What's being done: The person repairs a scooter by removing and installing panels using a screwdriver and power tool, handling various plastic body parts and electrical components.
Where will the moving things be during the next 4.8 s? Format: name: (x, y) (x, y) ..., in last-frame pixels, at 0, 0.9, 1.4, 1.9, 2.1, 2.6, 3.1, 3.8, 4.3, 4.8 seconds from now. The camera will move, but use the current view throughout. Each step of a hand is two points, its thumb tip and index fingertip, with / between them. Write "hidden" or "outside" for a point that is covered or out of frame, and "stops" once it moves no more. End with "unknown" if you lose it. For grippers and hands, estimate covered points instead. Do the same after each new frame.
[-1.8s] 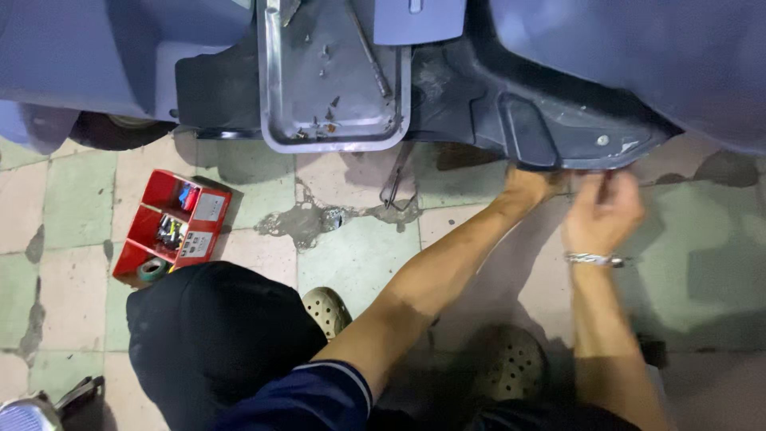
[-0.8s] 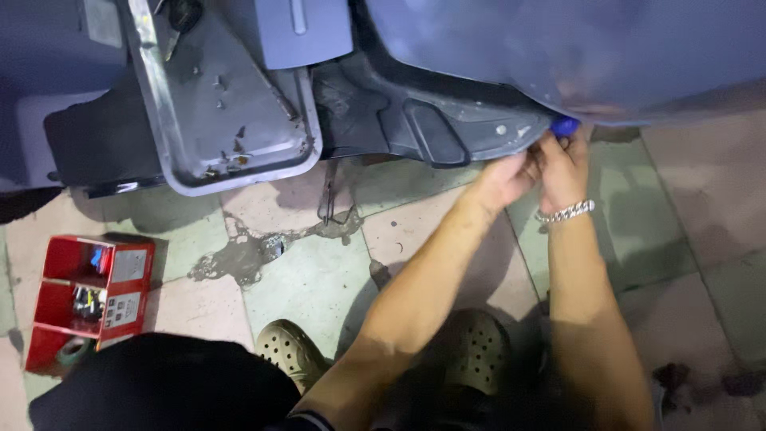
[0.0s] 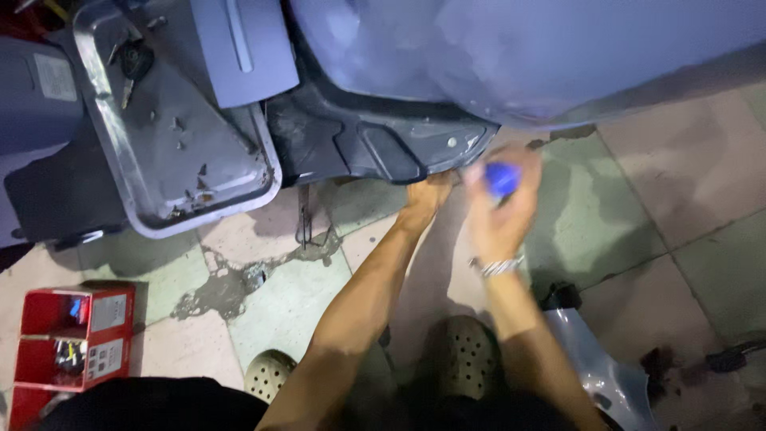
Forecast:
blue-handled screwdriver: (500, 180) (378, 196) (375, 180) (375, 231) (320, 298) (240, 355) (232, 357) stops
black and red cordless impact driver: hidden hidden hidden hidden hidden outside outside outside (286, 371) (425, 298)
long metal driver bit: hidden hidden hidden hidden hidden hidden hidden outside (139, 395) (324, 272)
left hand: (438, 168)/(430, 155) (388, 202)/(378, 186) (326, 176)/(328, 188) (299, 268)/(312, 266) (263, 365)/(277, 354) outside outside outside (129, 389)/(166, 386) (312, 255)/(323, 265)
right hand: (469, 167)/(490, 165) (457, 156)/(450, 156) (449, 147)/(458, 135) (414, 186)/(403, 198) (305, 295)/(295, 288) (230, 415)/(232, 411) outside outside (192, 417)/(208, 396) (360, 306)/(366, 299)

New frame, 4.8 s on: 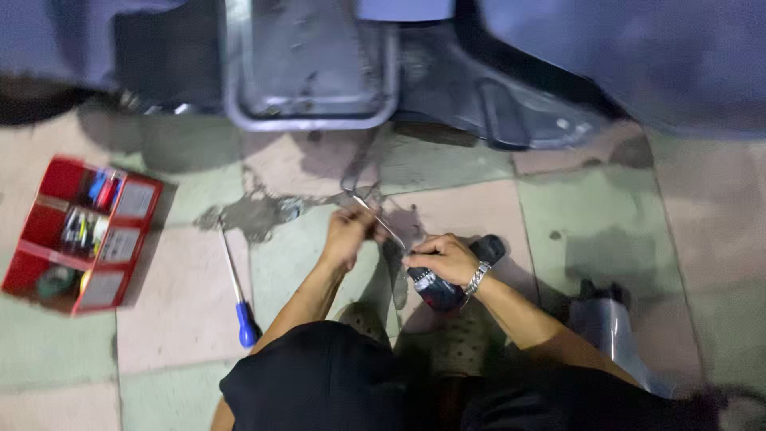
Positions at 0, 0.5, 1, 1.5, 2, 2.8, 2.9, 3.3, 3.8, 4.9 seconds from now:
black and red cordless impact driver: (452, 275) (482, 275) stops
left hand: (373, 202)/(379, 215) (465, 145)/(456, 151) (458, 125)/(453, 115) (450, 134)/(448, 126) (489, 133)/(484, 132) (536, 143)/(534, 134) (534, 144)/(533, 135) (532, 143)/(530, 135) (524, 152)/(515, 142) (503, 128)/(518, 119)
right hand: (408, 262)/(409, 258) (494, 200)/(497, 197) (565, 154)/(556, 153) (547, 149)/(537, 140) (553, 137)/(539, 138) (564, 133)/(565, 131) (551, 139)/(553, 135) (549, 124)/(532, 123) (543, 148)/(541, 142) (568, 153)/(564, 142)

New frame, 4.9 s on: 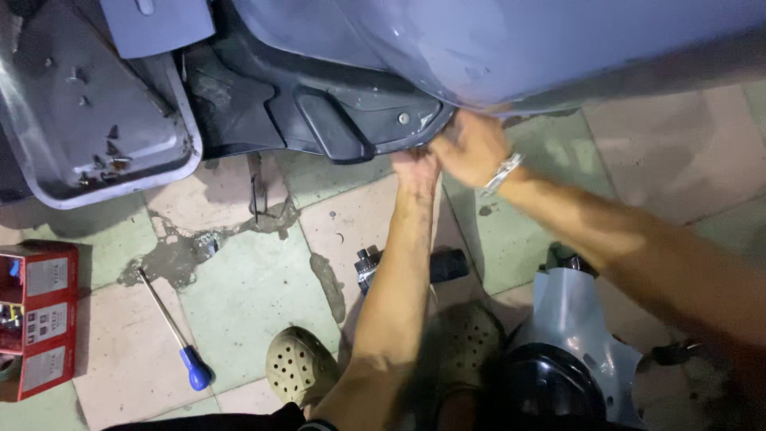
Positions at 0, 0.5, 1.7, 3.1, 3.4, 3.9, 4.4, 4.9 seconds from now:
left hand: (388, 120)/(404, 106) (348, 183)/(360, 175) (383, 175)/(379, 179) (417, 137)/(411, 122) (421, 143)/(404, 133) (397, 122)/(402, 113) (368, 130)/(376, 137) (415, 142)/(411, 131)
right hand: (438, 145)/(435, 132) (359, 175)/(377, 174) (368, 152)/(370, 150) (429, 149)/(435, 134) (425, 133)/(428, 125) (437, 132)/(446, 109) (423, 135)/(427, 123) (414, 144)/(423, 128)

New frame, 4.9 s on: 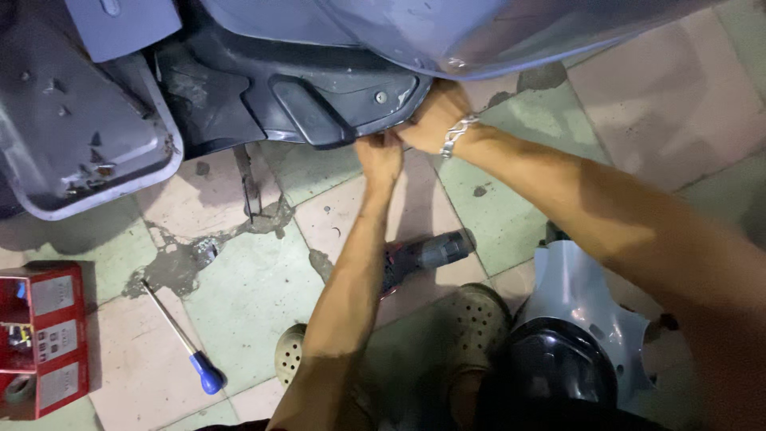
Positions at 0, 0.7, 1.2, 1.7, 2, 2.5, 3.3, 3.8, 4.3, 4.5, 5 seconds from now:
left hand: (396, 121)/(392, 112) (343, 149)/(343, 137) (387, 123)/(384, 121) (379, 144)/(372, 129) (378, 128)/(365, 115) (440, 81)/(435, 98) (394, 56)/(379, 39) (371, 94)/(359, 82) (367, 129)/(354, 117) (370, 126)/(356, 115) (355, 120)/(341, 110)
right hand: (393, 121)/(400, 104) (364, 157)/(365, 154) (407, 130)/(407, 108) (356, 165)/(371, 153) (419, 148)/(426, 142) (435, 145)/(420, 118) (430, 94)/(442, 75) (410, 77)/(419, 64) (426, 108)/(432, 98) (431, 107)/(435, 108) (428, 101)/(428, 115)

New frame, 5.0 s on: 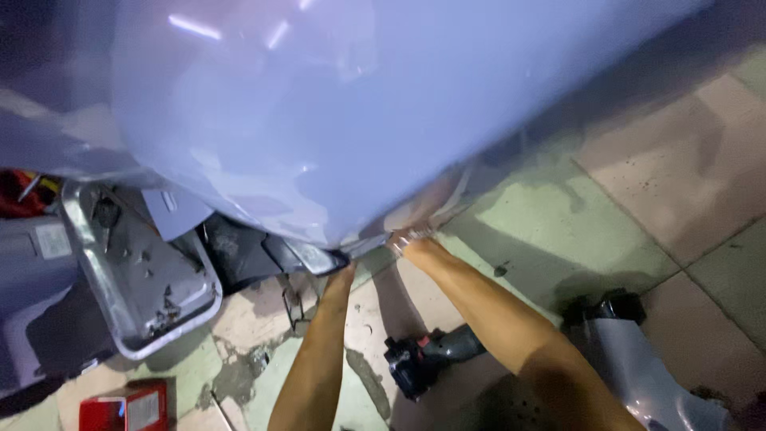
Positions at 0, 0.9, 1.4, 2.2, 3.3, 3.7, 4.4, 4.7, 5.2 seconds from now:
black battery with white lettering: hidden (382, 244) (382, 248) (547, 223) (758, 189) stops
brown wooden block: hidden hidden hidden hidden (320, 330) (249, 383) (207, 348) (189, 333) (189, 333)
lavender-blue scooter: (299, 150) (299, 150) (299, 150) (299, 150) (299, 150) (299, 150) outside outside outside
left hand: (356, 232)/(346, 225) (358, 253)/(347, 244) (358, 256)/(355, 247) (502, 274)/(500, 265) (370, 333)/(340, 306) (318, 356)/(302, 326) unknown
right hand: (413, 207)/(419, 216) (389, 227)/(379, 226) (393, 215)/(397, 211) (517, 286)/(563, 262) (413, 291)/(412, 272) outside/(190, 393) unknown

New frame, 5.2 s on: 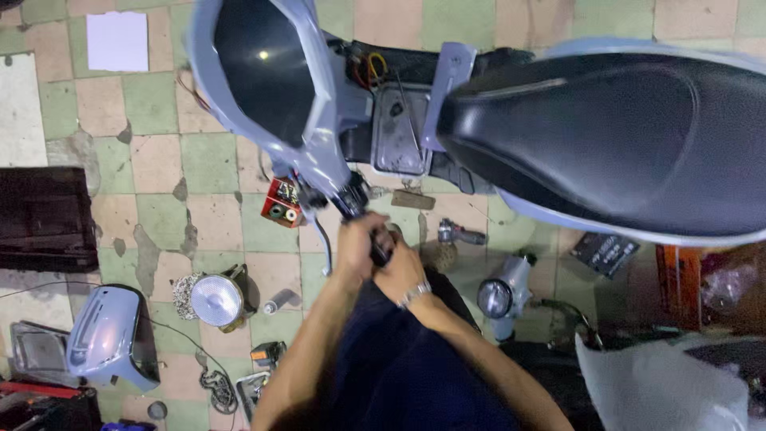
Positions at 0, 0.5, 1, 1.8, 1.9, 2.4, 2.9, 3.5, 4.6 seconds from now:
lavender-blue scooter: (449, 126) (459, 109) (454, 116) stops
left hand: (382, 216)/(376, 225) (381, 151)/(371, 158) (370, 183)/(359, 191) (399, 267)/(400, 238) (407, 268)/(401, 253) (458, 280)/(449, 264) (330, 300)/(323, 283) (288, 291)/(286, 278) (415, 357)/(423, 341)
right hand: (375, 258)/(384, 237) (368, 208)/(380, 181) (363, 236)/(372, 209) (408, 256)/(428, 227) (419, 254)/(441, 231) (476, 287)/(477, 262) (345, 290)/(348, 271) (282, 284)/(290, 260) (415, 361)/(432, 356)

